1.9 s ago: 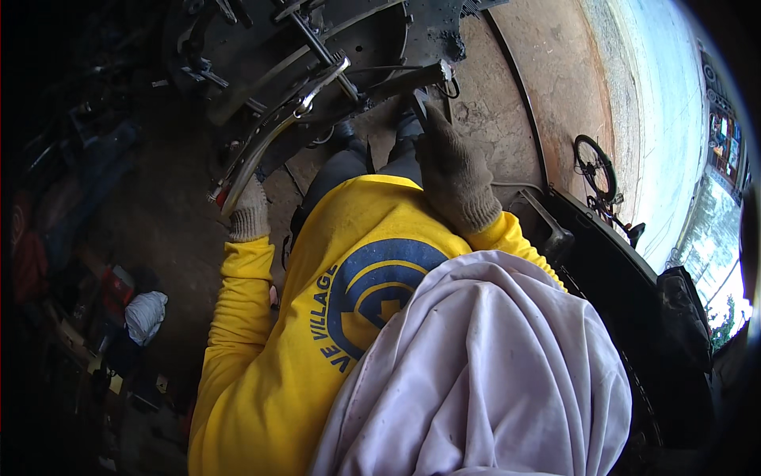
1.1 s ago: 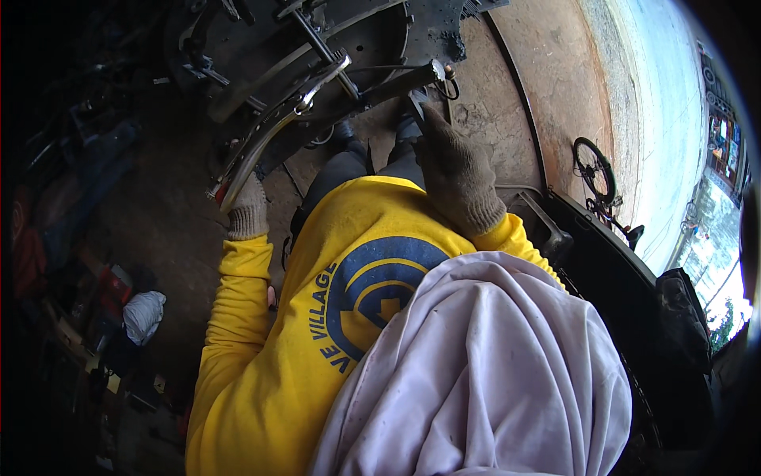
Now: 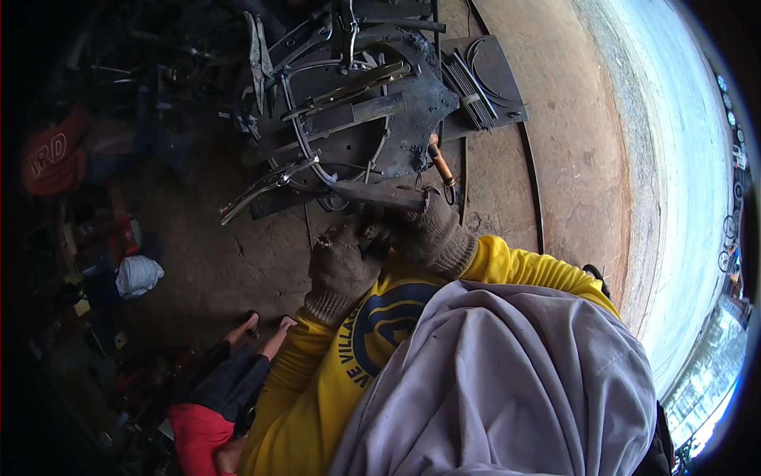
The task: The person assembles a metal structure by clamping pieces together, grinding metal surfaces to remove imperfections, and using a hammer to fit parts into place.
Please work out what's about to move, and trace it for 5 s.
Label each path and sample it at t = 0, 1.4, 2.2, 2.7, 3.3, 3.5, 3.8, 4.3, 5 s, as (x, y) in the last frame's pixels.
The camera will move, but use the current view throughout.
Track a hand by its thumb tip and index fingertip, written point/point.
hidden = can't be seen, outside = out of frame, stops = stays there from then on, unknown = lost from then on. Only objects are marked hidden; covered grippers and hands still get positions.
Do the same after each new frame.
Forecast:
T-shaped metal tool: (383, 199) (369, 202) (367, 191) (369, 189) (362, 189) (365, 187) (377, 198) (364, 189) (367, 190)
ball-peen hammer with metal handle: hidden hidden hidden (510, 61) (469, 164) (420, 186) (476, 165) (459, 171) (491, 156)
left hand: (386, 238)/(368, 218) (373, 245)/(372, 251) (379, 231)/(382, 236) (380, 228)/(381, 233) (375, 232)/(377, 230) (380, 230)/(385, 236) (390, 241)/(387, 240) (376, 229)/(376, 234) (380, 232)/(379, 235)
right hand: (372, 233)/(366, 208) (383, 26)/(387, 17) (401, 19)/(414, 9) (499, 114)/(485, 99) (470, 217)/(447, 205) (448, 227)/(437, 216) (476, 212)/(460, 213) (466, 212)/(452, 211) (484, 206)/(460, 202)

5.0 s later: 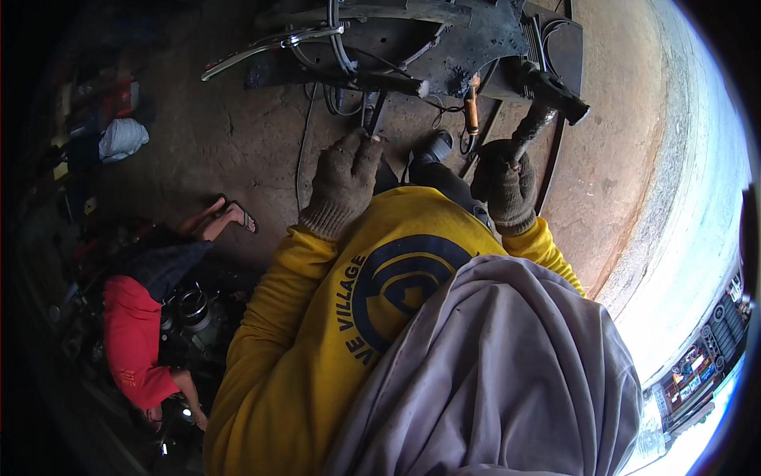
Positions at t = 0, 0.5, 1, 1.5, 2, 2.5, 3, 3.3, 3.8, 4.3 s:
T-shaped metal tool: (383, 92) (385, 91) (379, 92) (404, 105) (385, 89) (423, 135) (397, 126) (383, 120) (356, 116) (337, 137)
ball-peen hammer with metal handle: (539, 117) (528, 112) (584, 159) (522, 128) (515, 123) (515, 115) (504, 114) (507, 117) (480, 134) (499, 108)
left hand: (379, 142)/(377, 146) (378, 150)/(377, 142) (370, 143)/(376, 145) (387, 155)/(385, 163) (380, 139)/(380, 147) (391, 170)/(378, 173) (376, 175)/(366, 175) (346, 164)/(342, 152) (312, 152)/(311, 138) (289, 151)/(294, 142)
right hand: (510, 163)/(482, 148) (502, 159)/(477, 149) (515, 174)/(487, 154) (502, 171)/(483, 166) (503, 167)/(485, 161) (502, 163)/(486, 151) (493, 161)/(483, 152) (488, 166)/(481, 163) (449, 177)/(445, 170) (467, 152)/(471, 146)

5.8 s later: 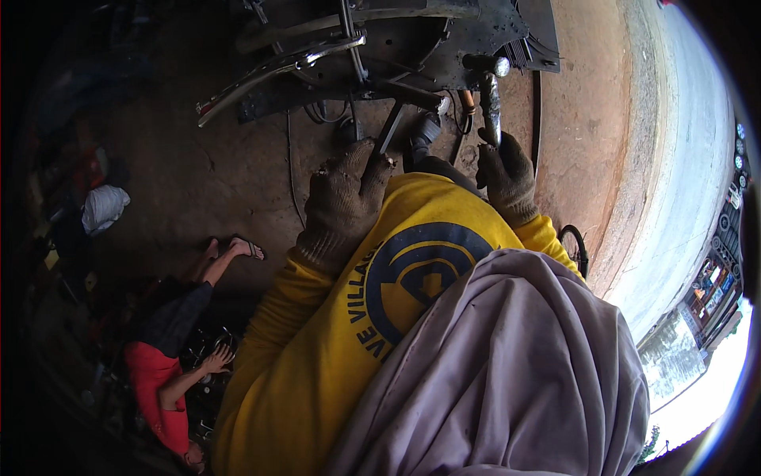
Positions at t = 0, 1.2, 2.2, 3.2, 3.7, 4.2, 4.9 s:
T-shaped metal tool: (400, 101) (400, 98) (401, 96) (434, 147) (514, 148) (548, 113) (133, 2)
ball-peen hammer with metal handle: (490, 95) (530, 109) (531, 107) (534, 100) (534, 69) (559, 28) outside
left hand: (392, 163)/(374, 148) (394, 160)/(384, 153) (398, 155)/(385, 150) (394, 193)/(386, 177) (442, 161)/(444, 137) (466, 144)/(456, 96) (139, 122)/(135, 147)
right hand: (483, 147)/(481, 138) (509, 152)/(483, 149) (517, 155)/(491, 149) (501, 149)/(490, 139) (525, 133)/(514, 111) (566, 97)/(543, 70) outside

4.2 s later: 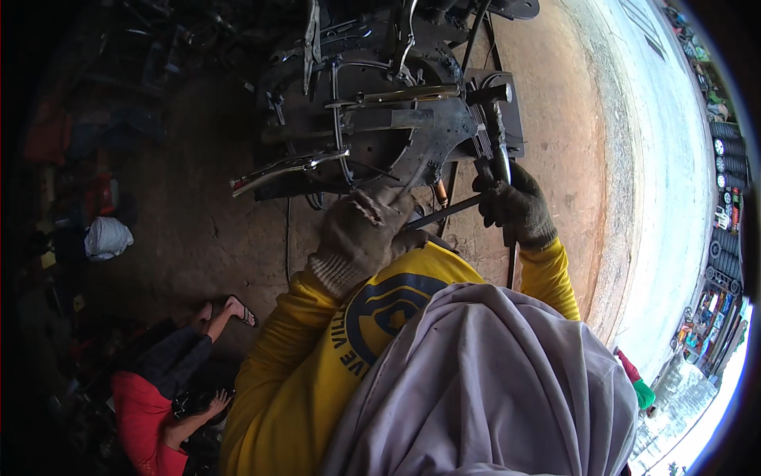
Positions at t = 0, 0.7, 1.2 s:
T-shaped metal tool: (483, 198) (201, 86) (239, 97)
ball-peen hammer with metal handle: (496, 124) (431, 57) hidden
left hand: (419, 228)/(412, 192) (198, 180)/(188, 196) (217, 156)/(212, 162)
right hand: (500, 182)/(486, 162) (444, 92)/(444, 74) (425, 47)/(415, 37)

